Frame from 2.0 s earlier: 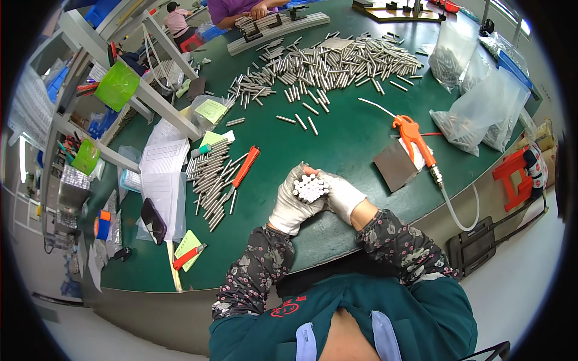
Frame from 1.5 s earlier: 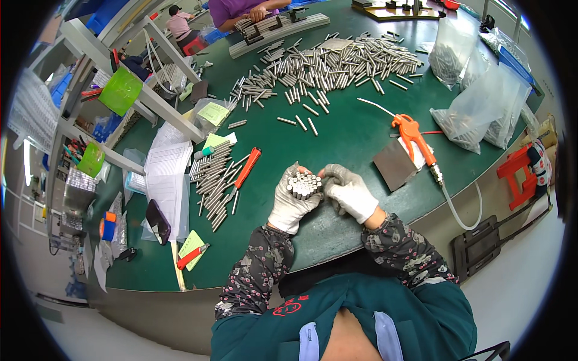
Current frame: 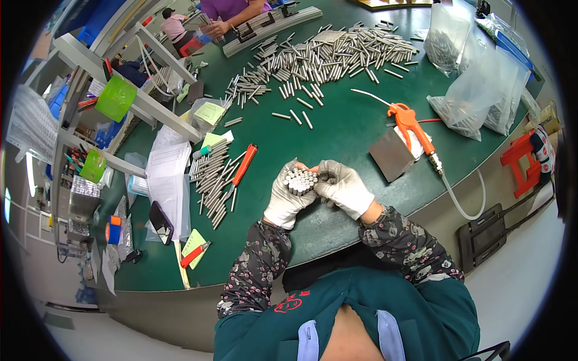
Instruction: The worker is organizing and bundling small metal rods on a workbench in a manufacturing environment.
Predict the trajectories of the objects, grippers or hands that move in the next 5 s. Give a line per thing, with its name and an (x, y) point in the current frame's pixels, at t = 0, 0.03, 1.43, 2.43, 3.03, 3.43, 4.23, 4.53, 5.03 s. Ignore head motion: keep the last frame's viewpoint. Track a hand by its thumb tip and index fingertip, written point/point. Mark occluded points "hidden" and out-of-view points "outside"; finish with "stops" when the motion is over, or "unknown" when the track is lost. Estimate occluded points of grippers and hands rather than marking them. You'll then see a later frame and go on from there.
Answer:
bundle of metal rods: (301, 181) (301, 182) (299, 172) (308, 171) (308, 170) (300, 173) stops
right hand: (315, 186)/(309, 173) (316, 186)/(310, 173) (313, 173)/(310, 167) (293, 134)/(295, 128) (245, 150)/(245, 145) (314, 186)/(308, 163) (313, 185)/(307, 167) (311, 183)/(306, 165) (312, 180)/(306, 165)

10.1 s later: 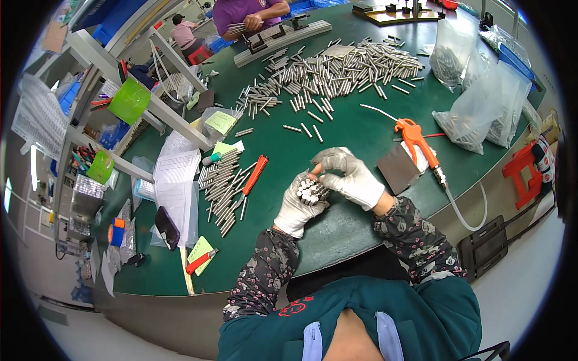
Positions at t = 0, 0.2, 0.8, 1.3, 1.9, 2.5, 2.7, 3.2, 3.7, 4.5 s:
right hand: (320, 181)/(320, 174) (317, 187)/(314, 180) (321, 182)/(320, 177) (323, 180)/(320, 180) (322, 178)/(320, 179) (325, 177)/(322, 180) (325, 179)/(322, 181) (326, 178)/(322, 180) (325, 184)/(321, 184) (325, 188)/(321, 188)

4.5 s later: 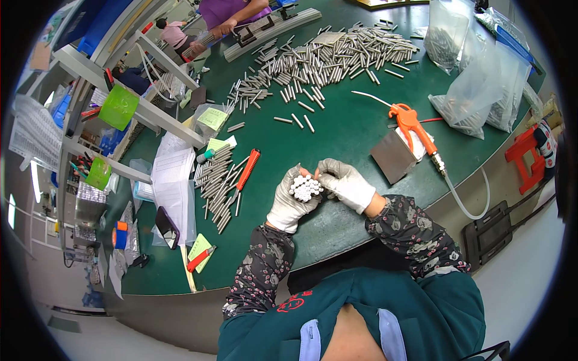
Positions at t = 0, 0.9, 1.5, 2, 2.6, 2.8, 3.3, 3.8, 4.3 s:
left hand: (320, 198)/(307, 170) (321, 197)/(308, 170) (322, 199)/(308, 168) (324, 197)/(311, 168) (322, 196)/(307, 168) (322, 194)/(305, 166) (318, 206)/(304, 175) (321, 199)/(304, 168) (324, 201)/(301, 157)
right hand: (319, 179)/(315, 180) (320, 172)/(317, 173) (319, 178)/(316, 178) (322, 173)/(319, 175) (322, 179)/(315, 175) (318, 189)/(313, 178) (317, 195)/(311, 182) stops

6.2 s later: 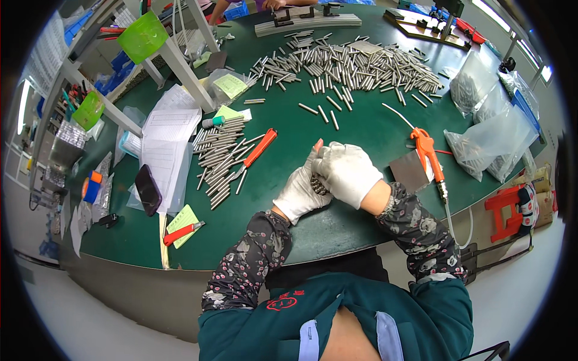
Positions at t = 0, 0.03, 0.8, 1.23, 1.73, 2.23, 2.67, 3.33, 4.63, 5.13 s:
bundle of metal rods: (320, 183) (320, 184) (327, 182) (330, 181) (333, 180) (321, 178) (318, 176) stops
small metal rod: hidden hidden hidden (239, 159) (188, 198) stops
left hand: (329, 186)/(319, 142) (330, 186)/(320, 141) (332, 188)/(323, 138) (337, 190)/(334, 156) (337, 192)/(338, 166) (332, 196)/(315, 140) (332, 197)/(308, 139) (330, 197)/(306, 138) stops
right hand: (324, 172)/(321, 166) (324, 172)/(322, 166) (326, 172)/(327, 162) (246, 162)/(244, 158) (292, 151)/(287, 141) (328, 192)/(326, 172) unknown

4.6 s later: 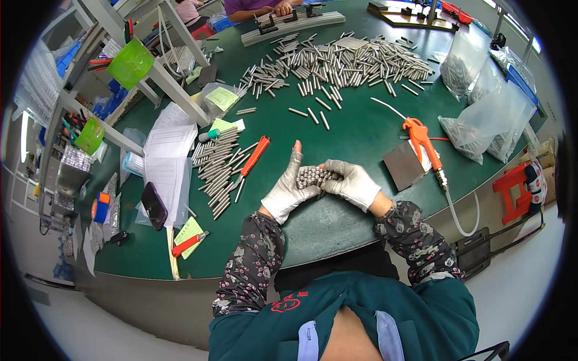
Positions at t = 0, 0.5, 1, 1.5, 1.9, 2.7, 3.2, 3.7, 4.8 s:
bundle of metal rods: (312, 177) (311, 177) (309, 179) (313, 182) (313, 184) (320, 182) (327, 182) (324, 186) (313, 179)
small metal rod: hidden hidden hidden hidden hidden hidden (251, 176) (225, 213) (225, 213)
left hand: (319, 194)/(295, 142) (320, 191)/(294, 142) (325, 202)/(301, 143) (328, 204)/(305, 145) (324, 202)/(306, 145) (327, 195)/(307, 141) (335, 199)/(329, 154) (331, 194)/(328, 164) (325, 198)/(303, 143)
right hand: (322, 186)/(319, 169) (321, 186)/(318, 168) (317, 193)/(318, 173) (322, 195)/(319, 172) (319, 174)/(317, 168) (318, 162)/(319, 156) (250, 157)/(251, 151) (257, 158)/(252, 148) (321, 191)/(319, 172)

